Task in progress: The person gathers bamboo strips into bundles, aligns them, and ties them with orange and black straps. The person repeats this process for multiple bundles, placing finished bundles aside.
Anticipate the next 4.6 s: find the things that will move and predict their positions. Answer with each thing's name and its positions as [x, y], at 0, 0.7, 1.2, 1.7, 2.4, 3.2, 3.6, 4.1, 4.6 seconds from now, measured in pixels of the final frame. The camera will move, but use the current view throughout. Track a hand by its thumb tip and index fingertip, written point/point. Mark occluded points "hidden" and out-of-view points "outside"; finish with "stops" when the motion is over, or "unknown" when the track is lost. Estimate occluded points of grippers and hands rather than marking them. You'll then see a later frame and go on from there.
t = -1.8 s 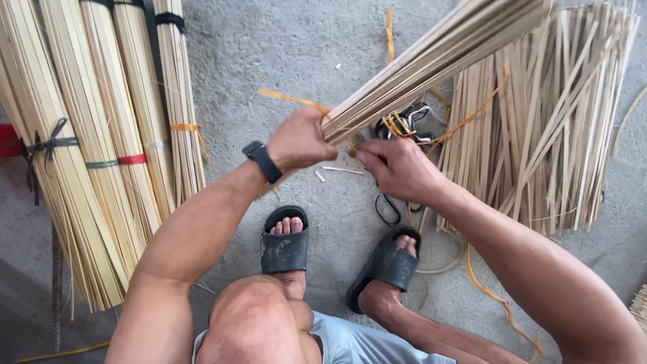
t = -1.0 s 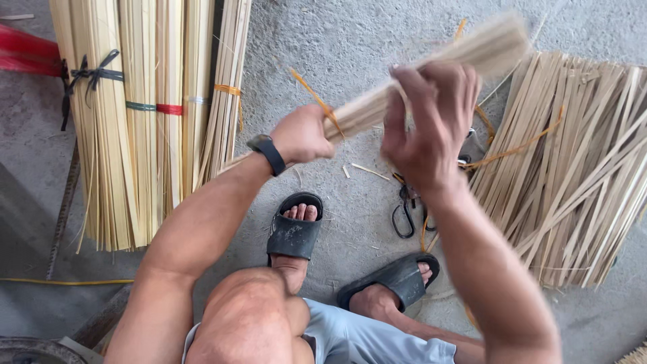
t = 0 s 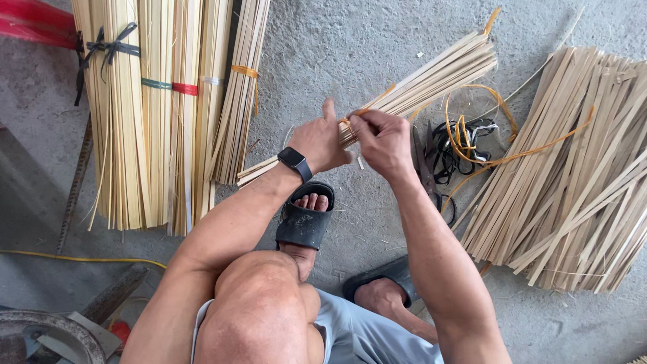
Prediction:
bundle of bamboo strips: [384, 108] [367, 115] [358, 115] [356, 109] [350, 107] [349, 103] [358, 110] [357, 115] [352, 117]
short orange strap: [356, 114] [337, 140] [338, 140] [318, 122] [322, 138] [297, 133] [306, 139] [333, 131] [336, 132]
left hand: [342, 150]/[325, 112] [355, 150]/[344, 148] [354, 148]/[340, 144] [336, 130]/[332, 123] [317, 140]/[319, 131] [315, 123]/[311, 119] [325, 131]/[323, 128] [333, 133]/[329, 130] [325, 128]/[322, 126]
right hand: [353, 117]/[350, 114] [347, 152]/[350, 164] [345, 152]/[346, 162] [321, 132]/[329, 142] [328, 151]/[327, 145] [334, 130]/[325, 126] [335, 133]/[344, 133] [346, 132]/[347, 128] [358, 141]/[362, 149]

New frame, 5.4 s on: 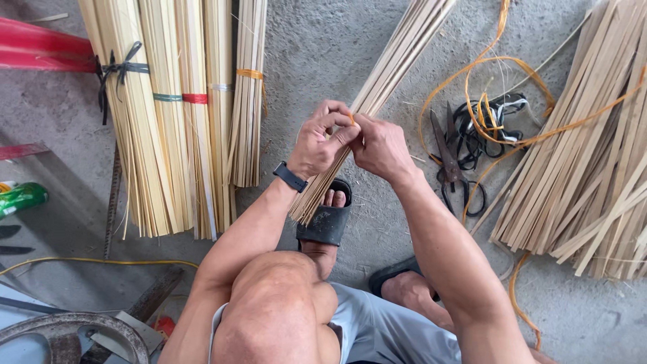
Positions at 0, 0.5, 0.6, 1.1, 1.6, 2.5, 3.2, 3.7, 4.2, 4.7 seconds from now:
bundle of bamboo strips: [368, 103] [371, 104] [372, 104] [369, 102] [376, 98] [371, 96] [487, 95] [514, 75] [542, 32] [556, 23]
short orange strap: [352, 119] [366, 125] [366, 127] [360, 131] [357, 124] [347, 118] [428, 115] [434, 101] [449, 67] [439, 62]
left hand: [354, 127]/[352, 122] [360, 125]/[361, 120] [362, 130]/[364, 122] [357, 130]/[352, 126] [356, 119]/[352, 118] [351, 161]/[336, 122] [393, 157]/[386, 130] [419, 143]/[408, 107] [431, 105]/[427, 69] [441, 97]/[437, 52]
right hand: [351, 133]/[352, 129] [378, 119]/[375, 128] [370, 122]/[371, 128] [367, 139]/[369, 136] [362, 117]/[356, 111] [382, 98]/[406, 79] [507, 54]/[525, 42] [553, 35]/[612, 1] outside outside

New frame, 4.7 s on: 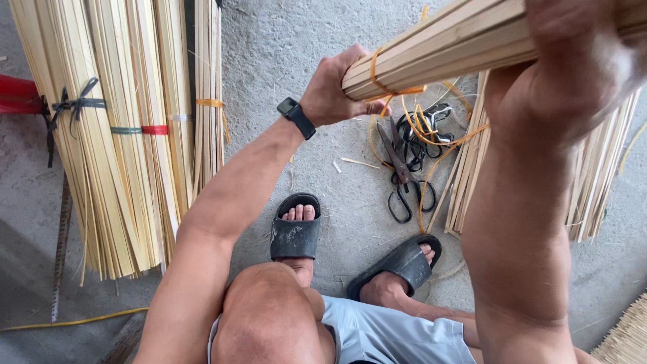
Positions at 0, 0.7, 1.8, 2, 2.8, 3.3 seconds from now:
bundle of bamboo strips: [455, 42] [446, 74] [454, 89] [459, 63] [459, 28] [449, 20]
short orange strap: [377, 77] [363, 100] [362, 118] [375, 97] hidden hidden
left hand: [384, 109]/[374, 72] [377, 122]/[375, 94] [375, 131]/[374, 96] [384, 116]/[382, 77] [454, 87]/[459, 17] [443, 77]/[448, 35]
right hand: outside/[569, 2] [388, 67]/[411, 21] [374, 86]/[399, 69] [389, 73]/[410, 58] [386, 68]/outside [377, 47]/outside

